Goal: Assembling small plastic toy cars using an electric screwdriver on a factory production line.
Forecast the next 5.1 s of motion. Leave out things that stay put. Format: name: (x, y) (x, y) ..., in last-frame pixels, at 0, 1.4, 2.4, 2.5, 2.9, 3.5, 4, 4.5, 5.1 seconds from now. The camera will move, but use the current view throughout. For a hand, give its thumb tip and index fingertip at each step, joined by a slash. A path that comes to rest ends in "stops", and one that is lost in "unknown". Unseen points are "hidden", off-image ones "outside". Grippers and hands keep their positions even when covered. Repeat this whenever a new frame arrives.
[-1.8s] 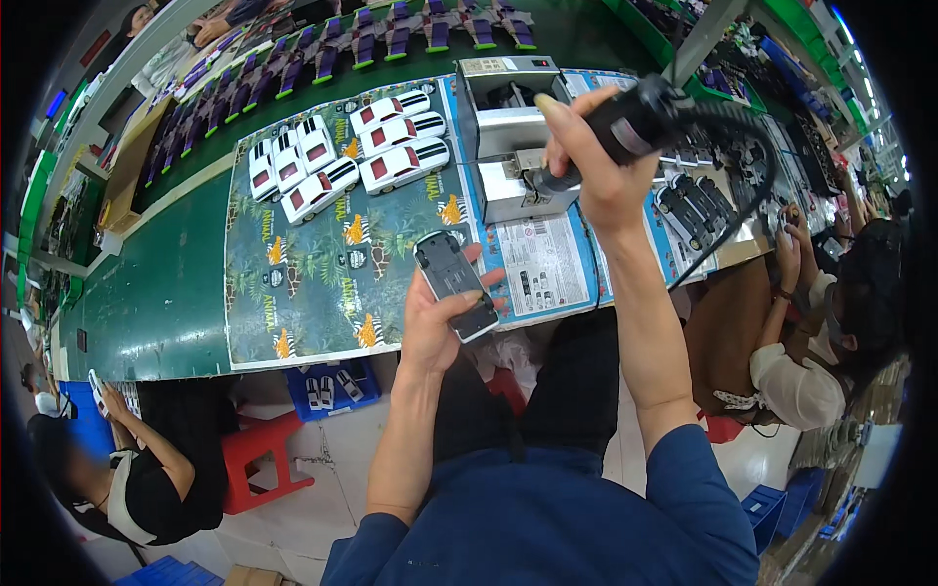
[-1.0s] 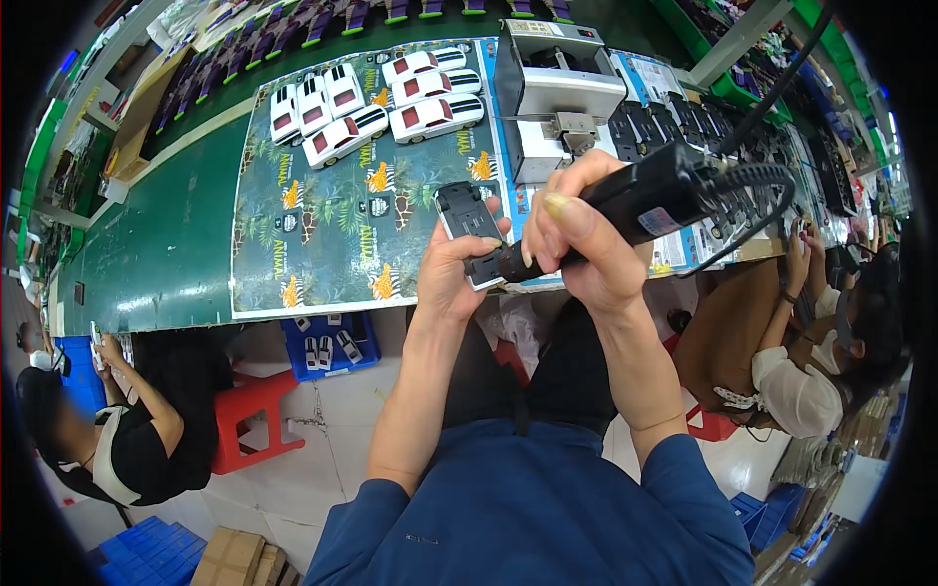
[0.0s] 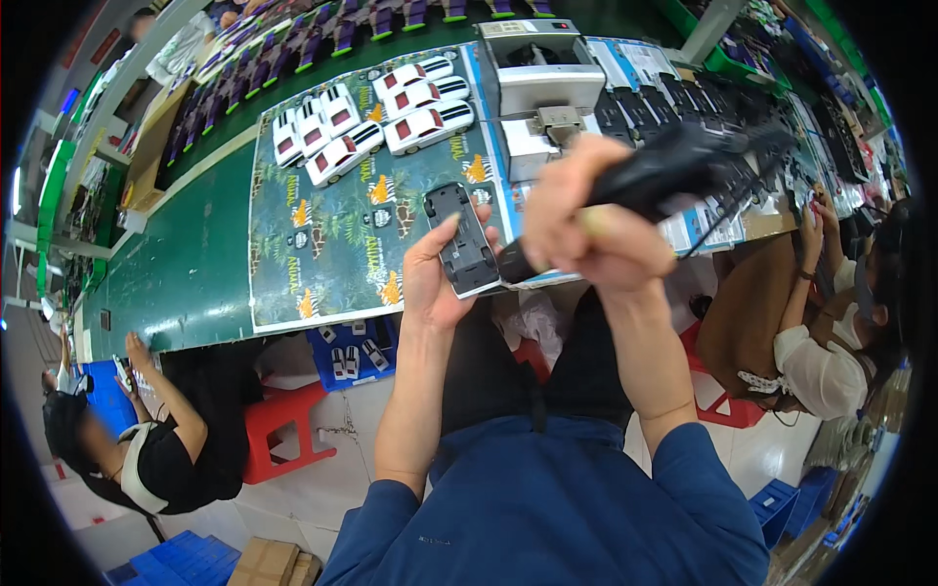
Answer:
black electric screwdriver: (623, 190) (672, 192) (829, 326) (834, 327) (831, 313) (644, 82) (663, 119) (616, 174) (594, 187)
white toy car with black underside: (462, 239) (404, 192) (149, 298) stops
white toy car with black underside: (710, 189) (710, 189) (710, 189) (714, 193) (702, 208) (511, 256) (515, 256) (508, 260) (511, 278)
left hand: (448, 216)/(473, 201) (440, 237)/(407, 165) (707, 185)/(671, 171) (709, 187)/(673, 169) (707, 209)/(682, 183) (514, 227)/(518, 222) (529, 231)/(530, 219) (526, 237)/(529, 222) (551, 236)/(550, 227)
right hand: (592, 216)/(565, 204) (644, 161)/(647, 158) (824, 381)/(810, 321) (825, 386)/(814, 320) (840, 350)/(822, 294) (579, 57)/(586, 67) (652, 72)/(640, 75) (516, 178)/(544, 166) (598, 181)/(594, 172)

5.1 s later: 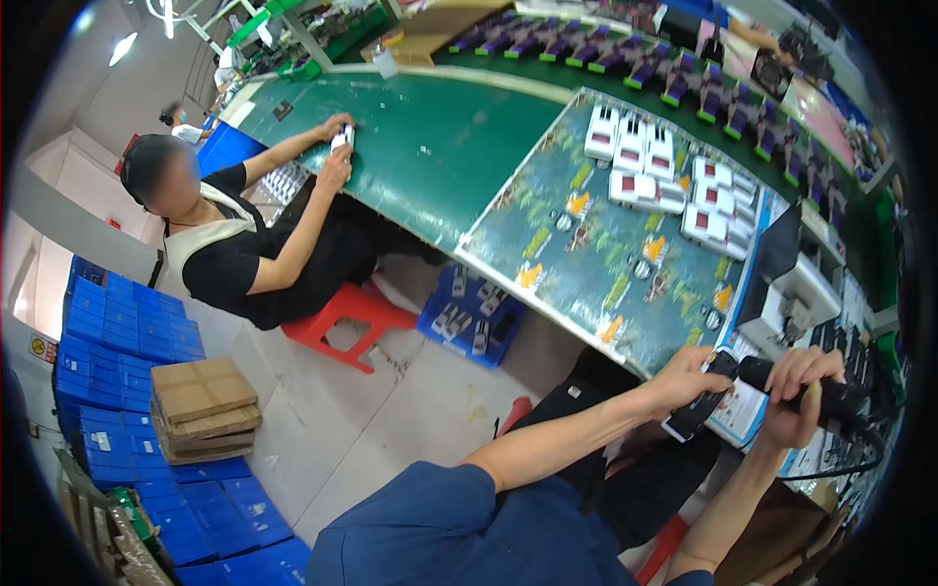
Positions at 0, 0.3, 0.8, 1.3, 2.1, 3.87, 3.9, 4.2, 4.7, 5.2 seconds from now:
black electric screwdriver: (803, 388) (850, 398) (865, 341) (825, 411) (806, 393) hidden hidden hidden (827, 529) (838, 484)
white toy car with black underside: (701, 396) (707, 353) (718, 358) (724, 350) (732, 350) (360, 100) stops
white toy car with black underside: (834, 436) (834, 436) (834, 436) hidden hidden (834, 447) (833, 447) (832, 439) (737, 419) (741, 398)
left hand: (730, 385)/(733, 377) (701, 348)/(709, 326) (683, 357)/(703, 325) (693, 354)/(704, 320) (698, 334)/(708, 327) (831, 446)/(831, 401) (830, 450)/(831, 403) (837, 429)/(835, 394) (751, 380)/(751, 391) (740, 403)/(746, 390)
right hand: (810, 388)/(807, 378) (880, 392)/(873, 383) (858, 299)/(855, 311) (831, 407)/(819, 387) (758, 388)/(767, 379) unknown

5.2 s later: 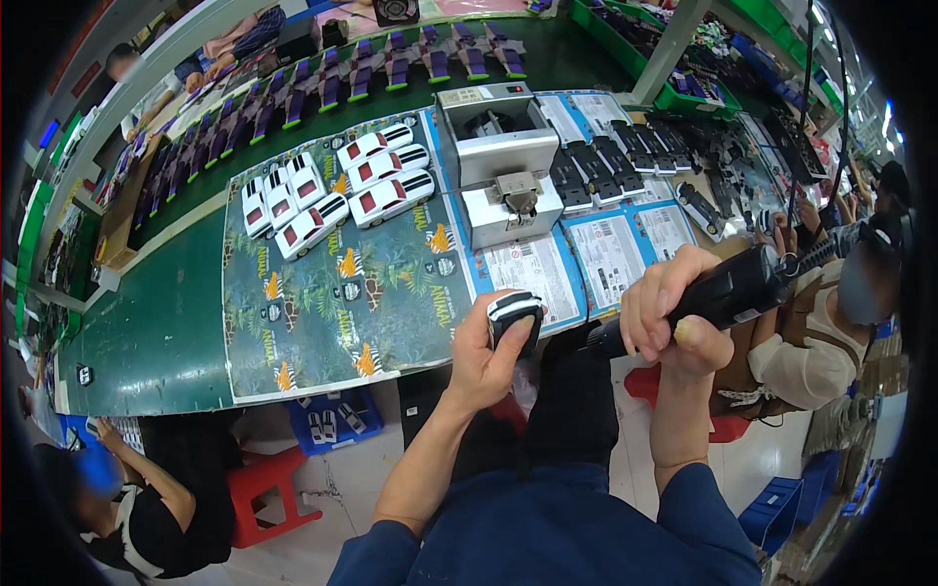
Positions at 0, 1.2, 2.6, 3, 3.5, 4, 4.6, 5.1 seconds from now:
black electric screwdriver: (701, 302) (655, 193) (564, 247) (575, 240) (604, 169) (621, 218) (609, 276) (635, 298)
white toy car with black underside: (514, 322) (535, 335) (401, 310) (430, 304) (489, 317) (473, 323) (495, 338) (492, 332)
left hand: (525, 321)/(523, 302) (495, 306)/(498, 289) (500, 311)/(493, 284) (502, 311)/(498, 285) (490, 326)/(472, 274) (473, 309)/(461, 270) (482, 307)/(480, 271) (471, 270)/(478, 269)
right hand: (691, 330)/(666, 300) (610, 164)/(616, 162) (461, 271)/(494, 259) (495, 252)/(518, 246) (532, 150)/(544, 159) (591, 188)/(585, 202) (525, 318)/(544, 305) (588, 325)/(582, 301)

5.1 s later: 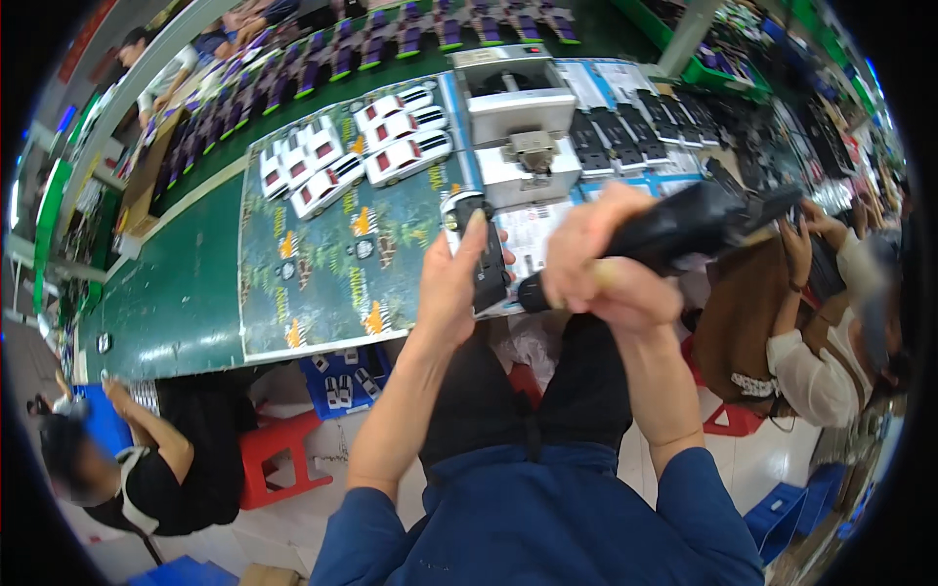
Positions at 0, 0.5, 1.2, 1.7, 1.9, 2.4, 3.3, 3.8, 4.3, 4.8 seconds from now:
black electric screwdriver: (645, 245) (673, 250) (806, 287) (845, 300) (848, 303) (838, 301) (674, 252) (682, 233) (640, 162) (618, 107)
white toy car with black underside: (476, 252) (217, 274) (722, 250) (722, 250) (722, 250) (722, 250) hidden hidden hidden hidden
white toy car with black underside: (720, 184) (720, 184) (720, 184) (694, 200) (686, 202) (731, 185) (473, 281) (497, 280) (505, 295) (524, 284)
left hand: (483, 224)/(491, 224) (358, 311)/(315, 252) (659, 220)/(662, 197) (707, 190)/(671, 155) (708, 193)/(671, 158) (715, 202)/(710, 172) (492, 260)/(475, 219) (528, 276)/(519, 243) (532, 279)/(527, 261) (549, 294)/(532, 262)
right hand: (594, 270)/(589, 246) (670, 265)/(647, 247) (788, 327)/(772, 293) (830, 353)/(816, 302) (826, 364)/(822, 305) (834, 356)/(819, 301) (690, 254)/(653, 238) (688, 227)/(660, 215) (594, 149)/(614, 126) (502, 310)/(553, 222)

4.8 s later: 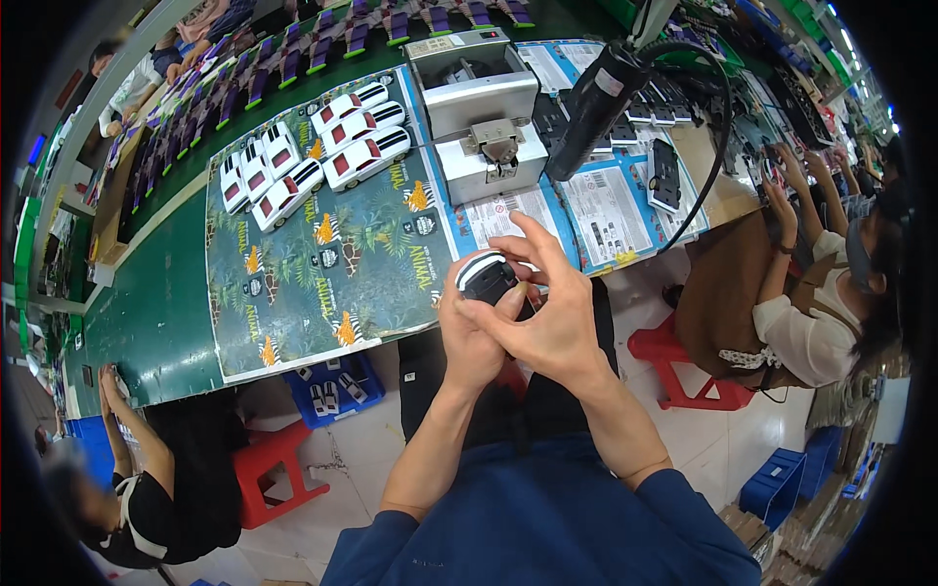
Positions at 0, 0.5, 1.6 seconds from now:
white toy car with black underside: (491, 284) (502, 291) (511, 307)
left hand: (522, 289)/(501, 256) (527, 301)/(516, 262) (530, 315)/(527, 279)
right hand: (473, 310)/(521, 213) (502, 327)/(514, 243) (523, 298)/(512, 274)

